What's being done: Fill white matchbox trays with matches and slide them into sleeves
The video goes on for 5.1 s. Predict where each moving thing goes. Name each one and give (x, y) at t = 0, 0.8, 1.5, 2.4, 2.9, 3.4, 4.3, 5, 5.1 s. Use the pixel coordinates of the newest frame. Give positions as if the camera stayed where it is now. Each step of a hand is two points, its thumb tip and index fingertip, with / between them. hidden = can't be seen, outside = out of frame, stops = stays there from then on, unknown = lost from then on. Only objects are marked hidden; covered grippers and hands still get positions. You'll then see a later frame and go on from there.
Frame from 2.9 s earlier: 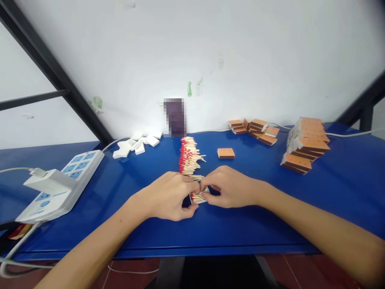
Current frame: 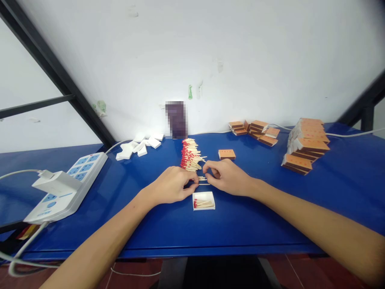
left hand: (195, 185)/(196, 187) (190, 181)/(191, 183) (189, 183)/(191, 185) (190, 184)/(191, 187) (175, 168)/(187, 172) (172, 169)/(177, 168) (183, 176)/(187, 177) (187, 180)/(194, 180) (187, 181)/(194, 181)
right hand: (209, 176)/(206, 176) (207, 180)/(204, 177) (206, 181)/(204, 179) (209, 180)/(199, 182) (207, 180)/(196, 181) (208, 181)/(197, 183) (206, 181)/(202, 185) (205, 181)/(205, 183) (205, 181)/(206, 183)

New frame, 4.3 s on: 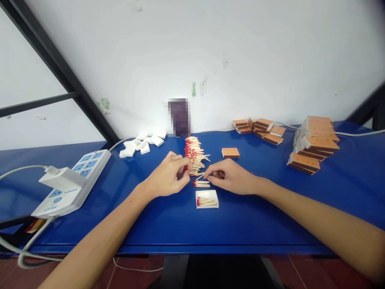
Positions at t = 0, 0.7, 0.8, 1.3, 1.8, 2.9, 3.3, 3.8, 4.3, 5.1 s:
left hand: (186, 173)/(191, 174) (191, 178)/(197, 178) (190, 178)/(197, 179) (191, 179)/(198, 179) (188, 178)/(194, 178) (192, 177)/(191, 180) (193, 177)/(192, 182) (189, 181)/(198, 179) (191, 182)/(197, 181) (198, 186)/(197, 185)
right hand: (210, 179)/(205, 183) (208, 179)/(209, 180) (208, 179)/(209, 181) (209, 177)/(208, 177) (210, 176)/(210, 178) (208, 175)/(203, 175) (207, 176)/(203, 180) (209, 176)/(203, 180) (207, 179)/(204, 181) (204, 187)/(201, 180)

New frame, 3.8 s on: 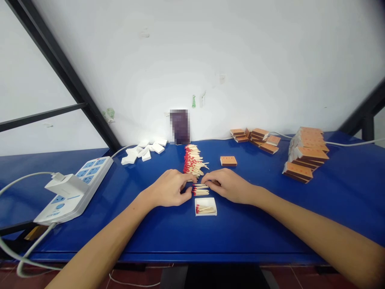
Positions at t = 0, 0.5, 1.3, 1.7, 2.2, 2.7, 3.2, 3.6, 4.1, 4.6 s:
left hand: (189, 189)/(197, 187) (191, 190)/(196, 188) (198, 193)/(196, 192) (197, 190)/(196, 190) (198, 189)/(194, 189) (199, 188)/(195, 187) (198, 188)/(193, 187) (197, 187)/(192, 187) (197, 189)/(193, 186) (198, 197)/(191, 197)
right hand: (208, 183)/(202, 187) (206, 187)/(203, 188) (203, 195)/(200, 188) (204, 190)/(201, 188) (205, 187)/(205, 190) (206, 188)/(208, 189) (206, 187)/(208, 189) (205, 187)/(207, 189) (206, 188)/(207, 190) (210, 197)/(211, 199)

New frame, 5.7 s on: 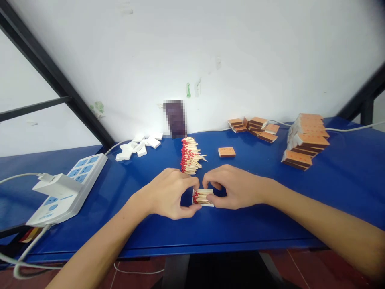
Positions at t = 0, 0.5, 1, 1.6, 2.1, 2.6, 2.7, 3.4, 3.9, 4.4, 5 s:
white matchbox tray: (203, 197) (204, 188) (203, 195) (203, 195) (201, 194) (202, 196) stops
left hand: (198, 206)/(194, 196) (188, 175)/(181, 175) (192, 181)/(184, 183) (190, 176)/(184, 181) (184, 176)/(184, 178) (185, 177)/(187, 178) (186, 178)/(187, 180) (191, 181)/(190, 183) (181, 177)/(182, 178) (181, 177)/(184, 178) (183, 178)/(188, 181)
right hand: (209, 200)/(211, 195) (208, 199)/(207, 194) (208, 205)/(203, 195) (210, 185)/(206, 189) (208, 187)/(205, 189) (206, 206)/(202, 194) (205, 197)/(200, 187) (209, 176)/(196, 177) (203, 177)/(198, 177) (202, 176)/(201, 179) (201, 179)/(199, 180)

